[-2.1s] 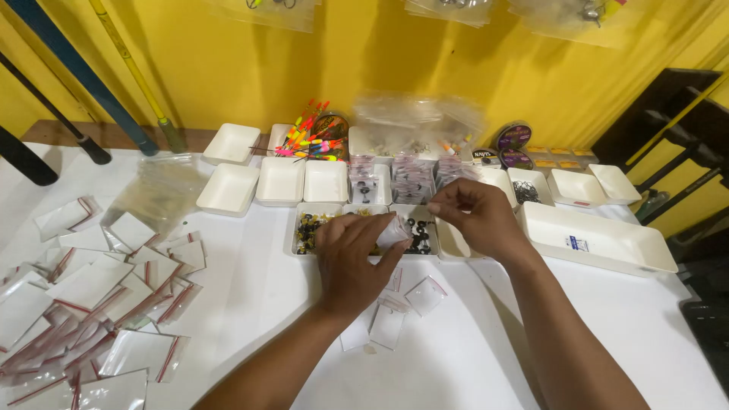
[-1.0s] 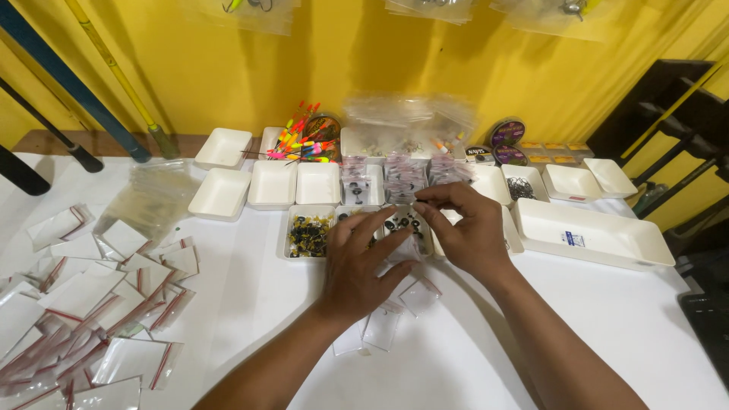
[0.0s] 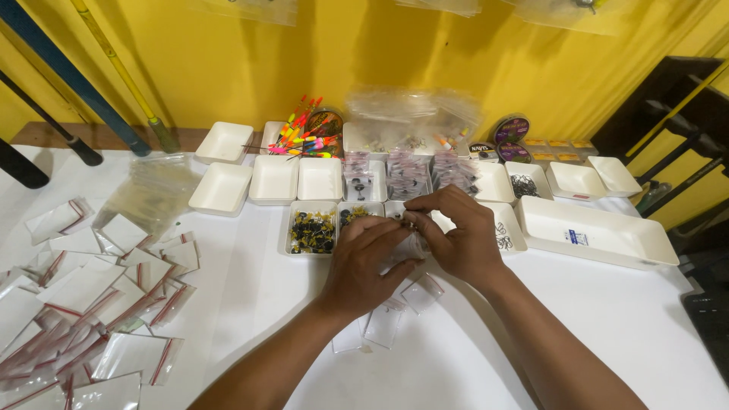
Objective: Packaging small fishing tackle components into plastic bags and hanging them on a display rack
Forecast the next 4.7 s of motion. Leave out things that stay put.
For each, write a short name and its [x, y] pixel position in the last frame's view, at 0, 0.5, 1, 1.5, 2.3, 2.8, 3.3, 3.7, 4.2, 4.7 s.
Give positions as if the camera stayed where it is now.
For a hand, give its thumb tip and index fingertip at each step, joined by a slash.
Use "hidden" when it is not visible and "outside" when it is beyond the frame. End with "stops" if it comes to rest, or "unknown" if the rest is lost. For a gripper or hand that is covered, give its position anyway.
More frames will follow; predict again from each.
small clear zip bag with white card: [408, 249] [414, 258] [398, 241] [388, 232] [381, 228] [387, 232] [394, 236] stops
small black bead tackle piece: [408, 221] [423, 222] [430, 198] [410, 208] [410, 211] [416, 205] [426, 209] [423, 209] [417, 213] [415, 211]
left hand: [415, 257]/[412, 230] [422, 264]/[423, 242] [407, 250]/[404, 223] [400, 243]/[393, 216] [395, 234]/[384, 212] [399, 240]/[389, 214] [402, 245]/[396, 217] stops
right hand: [409, 210]/[406, 206] [424, 231]/[422, 214] [427, 205]/[432, 189] [413, 209]/[410, 204] [419, 211]/[413, 208] [421, 205]/[415, 199] [427, 216]/[420, 193] [425, 218]/[419, 193] [418, 225]/[416, 192] [412, 220]/[419, 186]

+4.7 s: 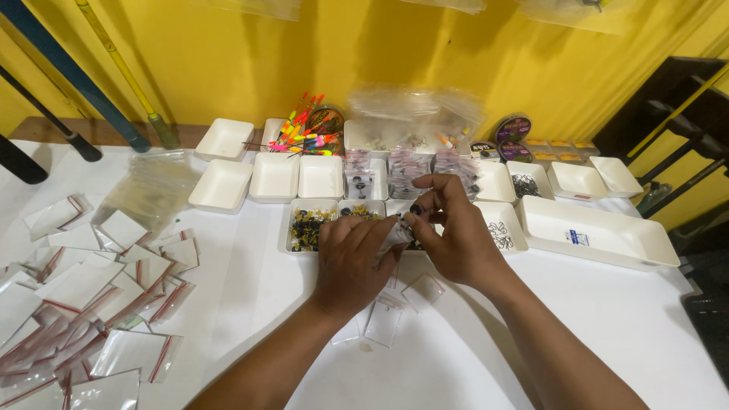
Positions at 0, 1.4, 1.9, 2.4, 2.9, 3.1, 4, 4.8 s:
small clear zip bag with white card: [396, 235] [378, 226] [380, 228] [383, 226] [387, 195] [365, 187] [362, 179] [363, 181]
small black bead tackle piece: [416, 210] [390, 219] [385, 224] [389, 229] [388, 196] [366, 188] stops
left hand: [402, 241]/[397, 217] [388, 231]/[376, 204] [388, 236]/[380, 207] [393, 238]/[383, 209] [367, 226]/[353, 218] [352, 222]/[341, 224] [345, 213]/[333, 216] [361, 220]/[350, 223]
right hand: [413, 219]/[420, 185] [404, 224]/[397, 207] [395, 236]/[391, 219] [396, 239]/[398, 208] [403, 193]/[403, 187] [379, 183]/[380, 175] [367, 182]/[365, 180] [414, 268]/[406, 254]

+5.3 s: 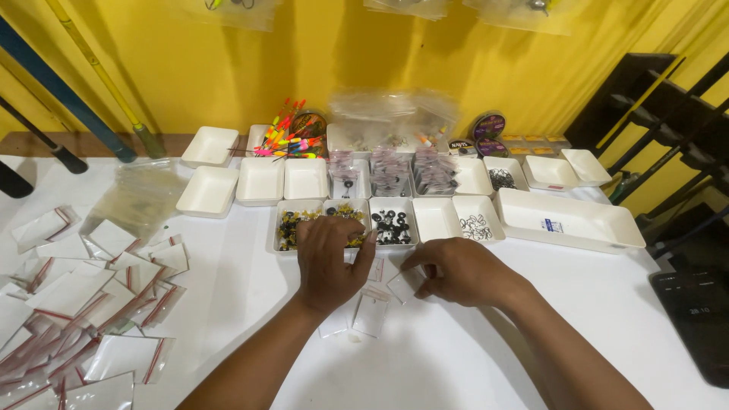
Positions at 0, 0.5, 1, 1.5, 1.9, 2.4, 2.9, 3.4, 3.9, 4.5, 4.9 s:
small clear zip bag with white card: [404, 285] [398, 267] [396, 243] [387, 232] [388, 240] [387, 240] [355, 216] [361, 220] stops
small black bead tackle piece: hidden hidden hidden hidden hidden hidden hidden hidden [394, 221] [406, 197] [392, 193]
left hand: [374, 236]/[363, 232] [408, 283]/[396, 246] [395, 257]/[398, 230] [384, 246]/[380, 221] [391, 251]/[390, 228] [389, 247]/[392, 223] [366, 224]/[352, 201] [372, 229]/[360, 204] stops
right hand: [420, 290]/[408, 265] [419, 280]/[412, 253] [409, 258]/[404, 226] [404, 248]/[406, 229] [401, 250]/[398, 242] [392, 253]/[392, 244] [416, 217]/[412, 207] [395, 232]/[399, 222] [396, 223]/[399, 219] [408, 190]/[415, 182] [396, 198]/[396, 186]

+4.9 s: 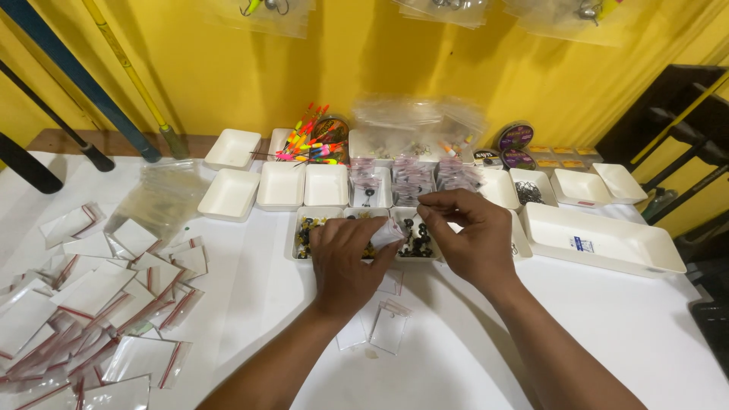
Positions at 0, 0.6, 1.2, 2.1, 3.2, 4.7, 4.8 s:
small clear zip bag with white card: [386, 233] [390, 238] [389, 237] [385, 231] [388, 235] [367, 188] [369, 189]
small black bead tackle piece: [419, 205] [409, 220] [397, 229] [395, 229] [397, 234] [370, 190] [371, 191]
left hand: [399, 242]/[387, 219] [400, 245]/[390, 222] [397, 243]/[387, 221] [394, 240]/[380, 218] [401, 247]/[385, 218] [350, 222]/[352, 222] [351, 223]/[351, 224]
right hand: [423, 210]/[424, 198] [418, 214]/[415, 206] [405, 225]/[406, 215] [412, 227]/[405, 211] [399, 230]/[398, 227] [381, 198]/[381, 184] [385, 203]/[387, 187]

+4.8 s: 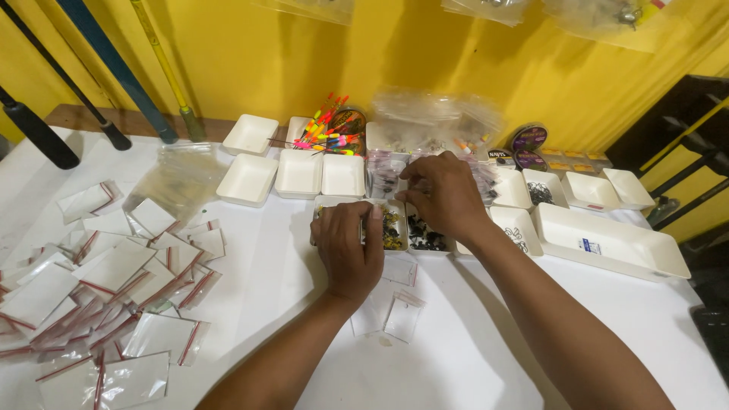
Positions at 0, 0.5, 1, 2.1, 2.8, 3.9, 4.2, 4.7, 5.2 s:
small clear zip bag with white card: [399, 270] [399, 270] [400, 273] [432, 241] [396, 227] stops
left hand: [374, 212]/[373, 214] [383, 215]/[380, 218] [394, 225]/[392, 223] [437, 256]/[438, 234] [412, 229]/[399, 205] [416, 232]/[405, 207] stops
right hand: [403, 196]/[406, 179] [422, 270]/[415, 262] [415, 279]/[409, 256] [430, 248]/[427, 246] [451, 222]/[447, 212] [443, 226]/[443, 218] [433, 231]/[435, 221] [434, 229]/[438, 224] [433, 235]/[437, 227]

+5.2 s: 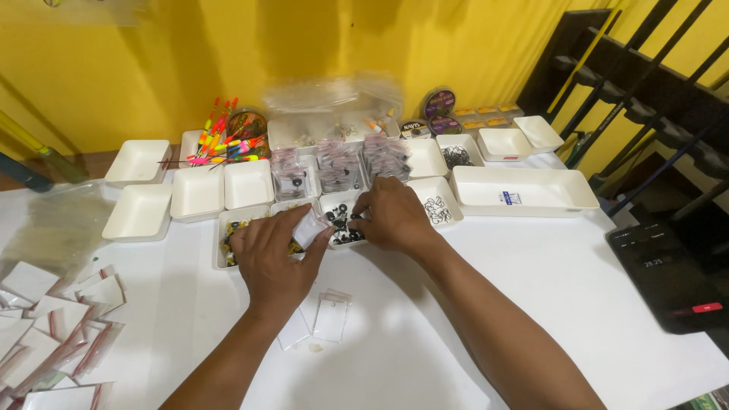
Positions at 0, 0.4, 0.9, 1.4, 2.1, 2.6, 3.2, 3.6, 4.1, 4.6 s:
small black bead tackle piece: hidden [352, 219] [346, 198] [350, 184] [347, 181] [337, 189] [318, 202] [317, 207] [327, 201] [349, 184]
right hand: [354, 224]/[358, 214] [354, 221]/[357, 215] [355, 199]/[354, 198] [356, 187]/[347, 175] [339, 185]/[341, 178] [331, 196]/[334, 181] [325, 203]/[329, 195] [323, 207]/[326, 199] [329, 205]/[331, 196] [340, 190]/[344, 177]

